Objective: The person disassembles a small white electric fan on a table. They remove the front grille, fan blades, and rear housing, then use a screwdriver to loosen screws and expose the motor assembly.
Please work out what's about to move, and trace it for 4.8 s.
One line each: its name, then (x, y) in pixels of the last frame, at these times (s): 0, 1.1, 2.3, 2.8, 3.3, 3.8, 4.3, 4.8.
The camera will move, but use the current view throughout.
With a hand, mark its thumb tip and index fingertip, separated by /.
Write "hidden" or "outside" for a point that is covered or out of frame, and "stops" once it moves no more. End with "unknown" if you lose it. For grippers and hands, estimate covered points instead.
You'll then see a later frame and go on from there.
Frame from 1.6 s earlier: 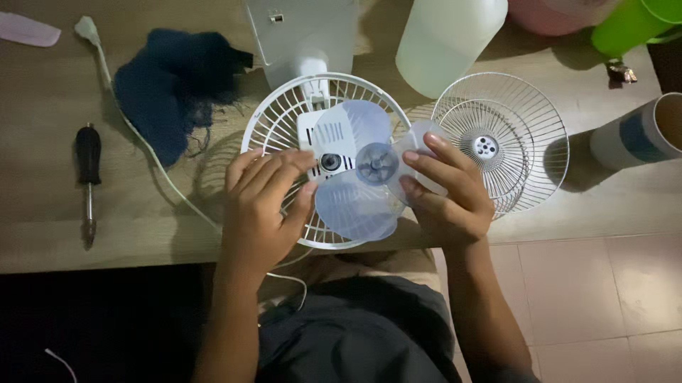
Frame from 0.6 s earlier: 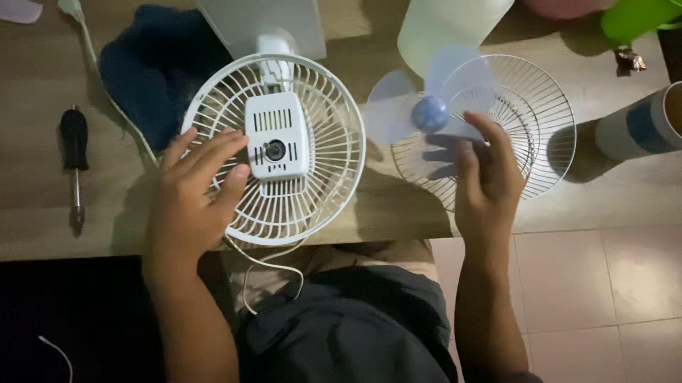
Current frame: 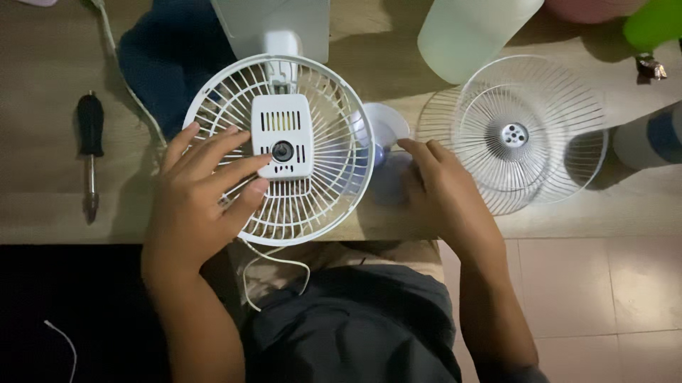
small white electric fan: (281, 136) (273, 157) (269, 146) (251, 26) outside (254, 24) (259, 40) (241, 47)
left hand: (266, 182)/(265, 158) (242, 232)/(250, 212) (261, 204)/(177, 175) (112, 53)/outside outside (112, 1)/outside (121, 46)/(160, 94) (124, 18)/(169, 85)
right hand: (407, 175)/(403, 141) (354, 257)/(364, 180) (355, 224)/(418, 132) (315, 159)/(358, 50) (274, 94)/(279, 50) (282, 114)/(288, 99) (289, 153)/(309, 128) (293, 170)/(308, 123)

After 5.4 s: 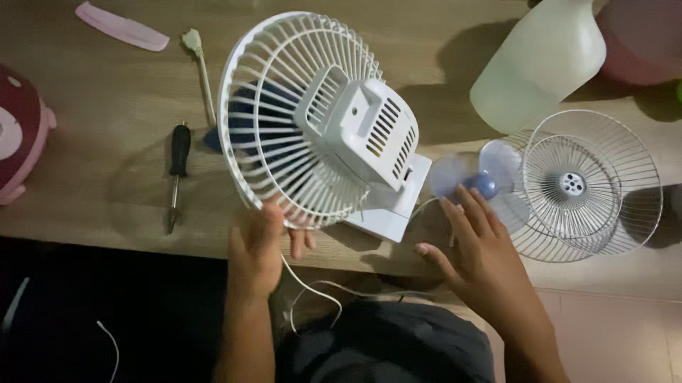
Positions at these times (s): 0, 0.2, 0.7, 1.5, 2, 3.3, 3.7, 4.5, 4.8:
small white electric fan: (336, 133) (331, 156) (323, 143) (323, 143) (323, 143) (338, 150) (336, 150) (320, 145) (329, 156)
black-handled screwdriver: (178, 173) (178, 173) (178, 173) (155, 162) (533, 132) (501, 148) (493, 162) (495, 121) (492, 101)
left hand: (270, 210)/(301, 224) (286, 248)/(313, 257) (198, 225)/(214, 209) (168, 180)/(167, 188) (456, 174)/(454, 117) (345, 184)/(335, 152) (342, 181)/(332, 150) (264, 168)/(251, 109) (280, 149)/(292, 127)
right hand: (423, 253)/(447, 200) (421, 252)/(448, 193) (447, 230)/(457, 188) (442, 200)/(442, 172) (556, 145)/(527, 101) (518, 149)/(508, 133) (503, 162)/(498, 146) (673, 91)/(493, 112) (530, 65)/(556, 53)

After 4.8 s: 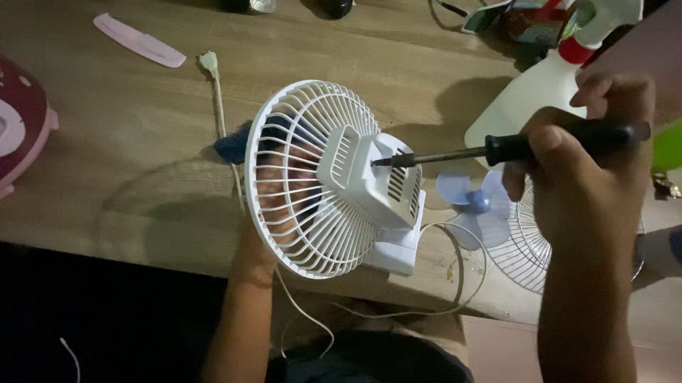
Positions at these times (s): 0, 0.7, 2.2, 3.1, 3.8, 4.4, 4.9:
small white electric fan: (341, 179) (348, 171) (319, 159) (356, 167) (364, 164) (360, 168) (361, 169)
black-handled screwdriver: (503, 149) (507, 169) (488, 216) (502, 249) (506, 259) (503, 255) (499, 246)
left hand: (296, 169)/(308, 148) (344, 173)/(351, 156) (348, 163)/(346, 132) (384, 182)/(384, 141) (388, 179)/(387, 136) (389, 180)/(387, 134) (388, 184)/(384, 135)
right hand: (541, 124)/(562, 114) (570, 155)/(535, 155) (502, 223)/(502, 233) (524, 255)/(486, 240) (531, 267)/(485, 232) (508, 279)/(495, 239) (524, 266)/(506, 246)

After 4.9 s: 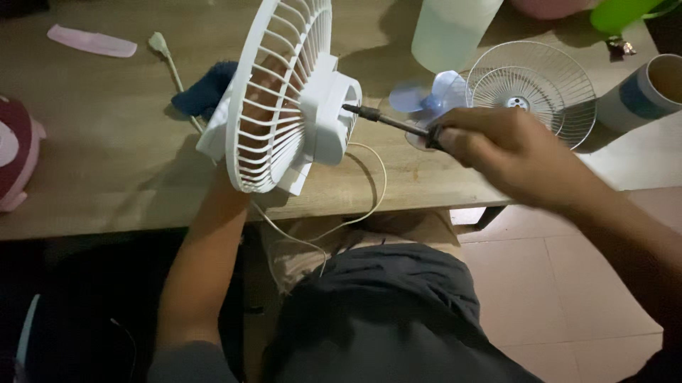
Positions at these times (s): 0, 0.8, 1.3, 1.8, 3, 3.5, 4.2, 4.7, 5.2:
left hand: (306, 103)/(292, 58) (310, 103)/(291, 52) (315, 102)/(294, 48) (316, 108)/(295, 52) (320, 89)/(292, 35) (318, 88)/(296, 42) (316, 88)/(296, 47) stops
right hand: (446, 143)/(434, 134) (425, 153)/(429, 120) (440, 141)/(437, 165) (432, 155)/(451, 130) (423, 156)/(432, 143) (417, 154)/(436, 120) (420, 150)/(440, 120) (419, 150)/(437, 126) (420, 152)/(424, 119)

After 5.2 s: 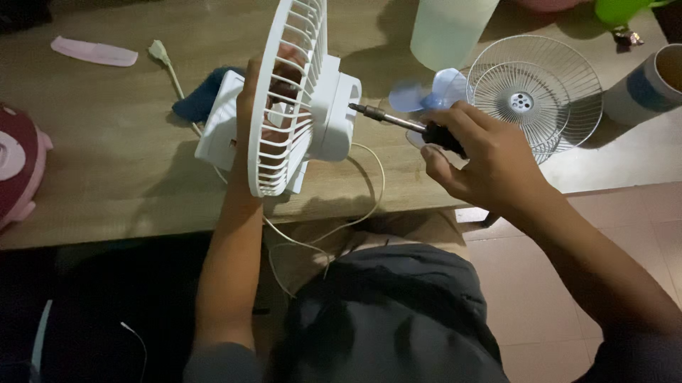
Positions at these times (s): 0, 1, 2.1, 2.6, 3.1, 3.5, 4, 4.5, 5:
small white electric fan: (297, 106) (293, 106) (285, 99) (294, 108) (298, 100) (303, 104) (290, 102) (253, 101) (266, 99)
black-handled screwdriver: (420, 129) (420, 121) (414, 108) (418, 115) (418, 115) (413, 118) (392, 145) (360, 133) (381, 134)
left hand: (318, 92)/(302, 57) (312, 90)/(301, 58) (306, 90)/(298, 60) (307, 89)/(302, 62) (304, 85)/(308, 68) (319, 95)/(307, 72) (308, 92)/(293, 65) (265, 93)/(247, 65) (274, 99)/(258, 68)
right hand: (426, 152)/(430, 119) (432, 141)/(432, 111) (421, 135)/(432, 86) (432, 129)/(448, 107) (414, 131)/(424, 114) (411, 129)/(423, 114) (381, 154)/(375, 134) (372, 150)/(362, 124) (347, 101)/(348, 85)

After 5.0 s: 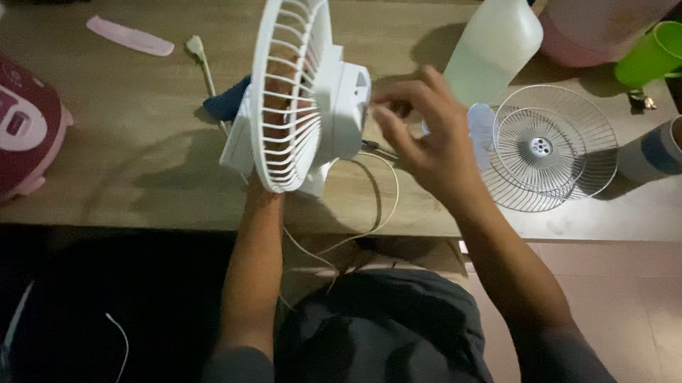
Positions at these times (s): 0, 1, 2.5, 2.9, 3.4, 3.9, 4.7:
small white electric fan: (303, 104) (289, 118) (277, 121) (281, 117) (286, 112) (280, 109) (280, 110)
black-handled screwdriver: (392, 155) (392, 155) (392, 155) (392, 155) (392, 155) (406, 147) (413, 121)
left hand: (311, 105)/(301, 74) (280, 112)/(270, 75) (289, 96)/(274, 86) (293, 88)/(277, 75) (282, 90)/(270, 85) (273, 90)/(268, 82) (270, 89)/(269, 84)
right hand: (380, 117)/(384, 102) (318, 89)/(322, 81) (297, 143)/(303, 76) (294, 157)/(324, 48) (420, 149)/(427, 117) (433, 167)/(441, 157) (462, 126)/(454, 118)

